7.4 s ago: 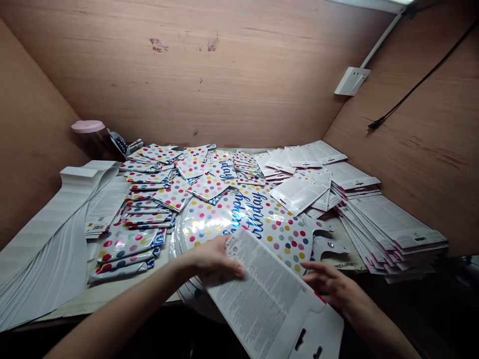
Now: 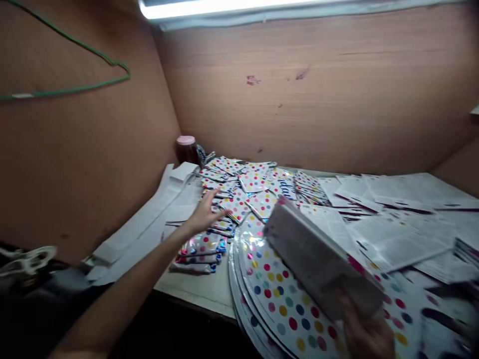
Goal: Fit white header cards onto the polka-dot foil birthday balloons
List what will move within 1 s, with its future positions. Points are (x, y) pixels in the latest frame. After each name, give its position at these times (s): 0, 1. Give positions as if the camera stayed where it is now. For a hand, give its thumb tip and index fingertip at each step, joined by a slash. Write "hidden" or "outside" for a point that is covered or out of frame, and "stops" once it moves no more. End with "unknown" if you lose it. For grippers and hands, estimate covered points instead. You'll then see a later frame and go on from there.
stack of white header cards: (322, 261) (317, 304)
left hand: (229, 213)/(221, 191) (290, 298)/(277, 273)
right hand: (336, 301)/(331, 290) (372, 333)/(359, 315)

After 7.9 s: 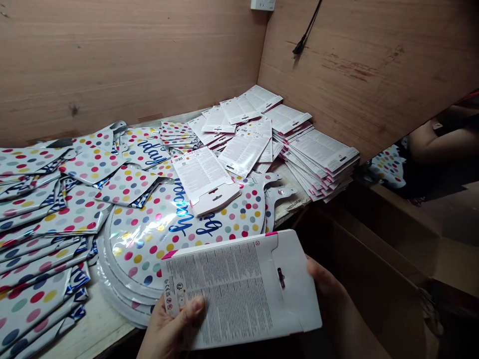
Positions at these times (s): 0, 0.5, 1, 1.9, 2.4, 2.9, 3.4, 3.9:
stack of white header cards: (239, 289) (253, 286) (227, 288) (202, 283) (209, 285) (204, 282) (203, 274) (205, 285)
left hand: (207, 294)/(198, 278) (208, 288)/(201, 267) (191, 297)/(180, 271) (176, 295)/(166, 281) (181, 298)/(171, 278) (187, 298)/(168, 275) (175, 292)/(165, 275) (176, 300)/(164, 274)

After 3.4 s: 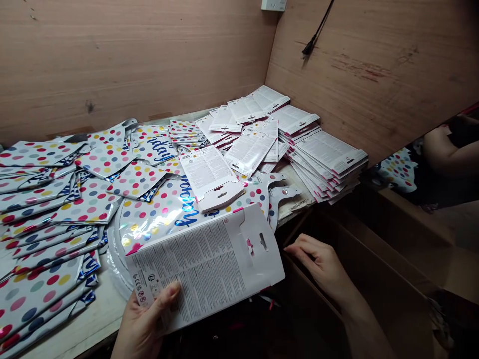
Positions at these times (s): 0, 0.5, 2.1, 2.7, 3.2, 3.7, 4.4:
stack of white header cards: (206, 267) (207, 278) (233, 289) (172, 242) (137, 204) (152, 206) (146, 206)
left hand: (179, 283)/(170, 266) (180, 290)/(169, 266) (181, 284)/(188, 263) (141, 195)/(150, 185) unknown
right hand: (291, 250)/(286, 256) (274, 262)/(259, 255) unknown

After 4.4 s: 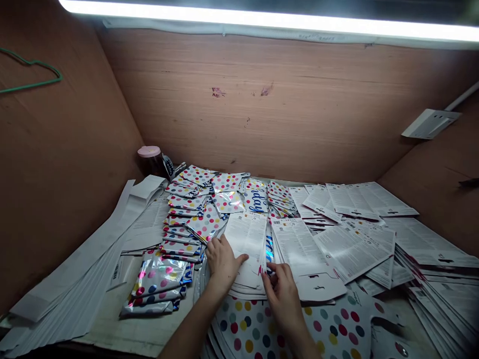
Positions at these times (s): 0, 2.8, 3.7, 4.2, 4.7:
stack of white header cards: (245, 253) (241, 230) stops
white header card sleeve: (245, 249) hidden (197, 251) (203, 257) (231, 258)
folded polka-dot foil balloon: hidden (279, 195) (256, 261) (239, 283) hidden
right hand: (268, 272)/(266, 265) (272, 191)/(273, 186) (245, 272)/(237, 268) (250, 324)/(226, 284) unknown

